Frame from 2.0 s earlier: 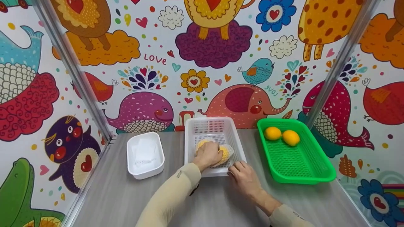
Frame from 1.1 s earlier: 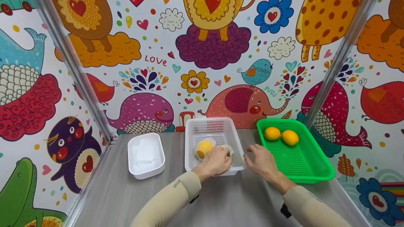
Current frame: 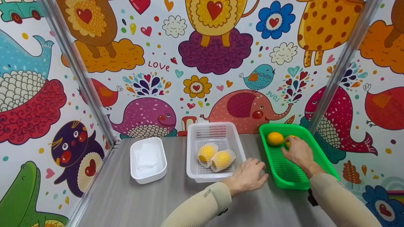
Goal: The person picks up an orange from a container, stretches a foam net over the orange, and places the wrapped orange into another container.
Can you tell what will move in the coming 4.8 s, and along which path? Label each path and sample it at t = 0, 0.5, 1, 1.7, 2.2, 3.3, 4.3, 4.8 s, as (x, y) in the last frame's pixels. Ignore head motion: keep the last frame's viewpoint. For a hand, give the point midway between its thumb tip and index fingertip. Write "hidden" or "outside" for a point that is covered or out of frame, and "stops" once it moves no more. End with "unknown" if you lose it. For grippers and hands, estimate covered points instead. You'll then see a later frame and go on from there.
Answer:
orange: (291, 141) (291, 141) (291, 141) (291, 141) (291, 139) (287, 150) (279, 142) (264, 147)
left hand: (265, 175) (274, 180) (282, 182) (282, 182) (280, 183) (281, 183) (269, 180) (256, 179)
right hand: (284, 148) (290, 148) (294, 146) (295, 146) (289, 144) (287, 154) (277, 144) (263, 148)

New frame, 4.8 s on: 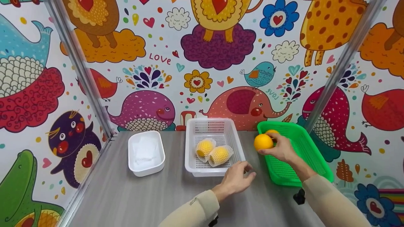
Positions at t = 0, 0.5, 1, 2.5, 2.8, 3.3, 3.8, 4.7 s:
orange: (263, 143) (245, 155) (231, 166) (218, 194) stops
left hand: (253, 175) (239, 162) (229, 168) (217, 197) (211, 194) (196, 176) (174, 161) (155, 152)
right hand: (262, 145) (243, 156) (228, 167) (214, 197) stops

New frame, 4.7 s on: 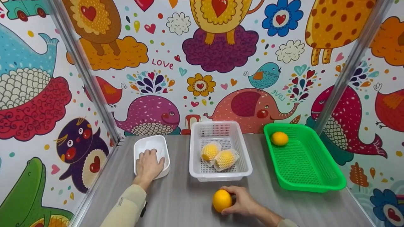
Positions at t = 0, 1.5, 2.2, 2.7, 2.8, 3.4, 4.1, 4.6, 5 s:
white foam net sleeve: (151, 149) (151, 149) (151, 148) (153, 147) (153, 147) (154, 150) (157, 149) (166, 152) (176, 158)
left hand: (159, 157) (156, 160) (155, 162) (155, 157) (154, 158) (151, 156) (151, 154) (157, 154) (169, 159)
right hand: (220, 203) (219, 203) (220, 203) (220, 203) (220, 203) (220, 203) (220, 204) (221, 201) (222, 195)

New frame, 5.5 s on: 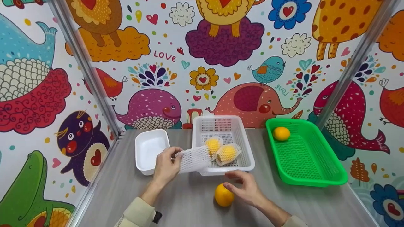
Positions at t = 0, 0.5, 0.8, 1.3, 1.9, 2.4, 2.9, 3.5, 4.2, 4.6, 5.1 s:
white foam net sleeve: (194, 160) (210, 170) (214, 172) (219, 177) (220, 176) (220, 174) (226, 175) (227, 177) (225, 188) (226, 191) (226, 192)
left hand: (182, 157) (199, 166) (203, 168) (209, 172) (210, 172) (220, 169) (224, 171) (219, 168) (217, 182) (215, 186) (215, 189)
right hand: (224, 181) (224, 172) (227, 171) (228, 175) (228, 172) (224, 170) (226, 171) (229, 172) (231, 180) (231, 185) (232, 190)

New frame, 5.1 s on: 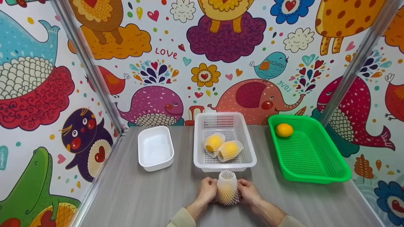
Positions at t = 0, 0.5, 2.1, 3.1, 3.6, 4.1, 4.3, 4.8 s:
orange: (227, 192) (226, 191) (225, 185) (226, 179) (220, 173) (214, 167) (211, 160) (204, 139)
white foam net sleeve: (227, 188) (226, 190) (225, 185) (226, 178) (221, 173) (215, 167) (212, 159) (204, 138)
left hand: (217, 185) (215, 185) (215, 180) (228, 179) (223, 173) (217, 168) (214, 161) (207, 142)
right hand: (233, 187) (232, 186) (227, 183) (227, 185) (225, 185) (230, 181) (232, 178) (235, 176)

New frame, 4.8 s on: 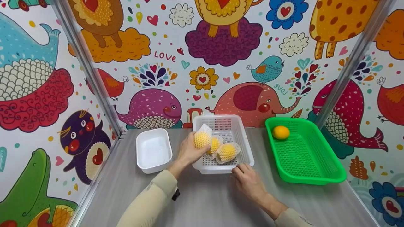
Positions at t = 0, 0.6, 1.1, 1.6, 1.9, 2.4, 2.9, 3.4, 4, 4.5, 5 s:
orange: (202, 140) (211, 151) (214, 156) (217, 156) (216, 156) (216, 157) (211, 159) stops
white foam net sleeve: (203, 138) (212, 150) (216, 155) (218, 155) (218, 155) (218, 156) (212, 158) stops
left hand: (205, 144) (210, 154) (209, 162) (210, 164) (212, 164) (215, 159) (217, 163) (228, 166) (253, 168) (268, 170) (278, 172)
right hand: (233, 177) (234, 174) (233, 172) (233, 172) (233, 171) (232, 172) (234, 171) (244, 162) (269, 149) (285, 146) (292, 143)

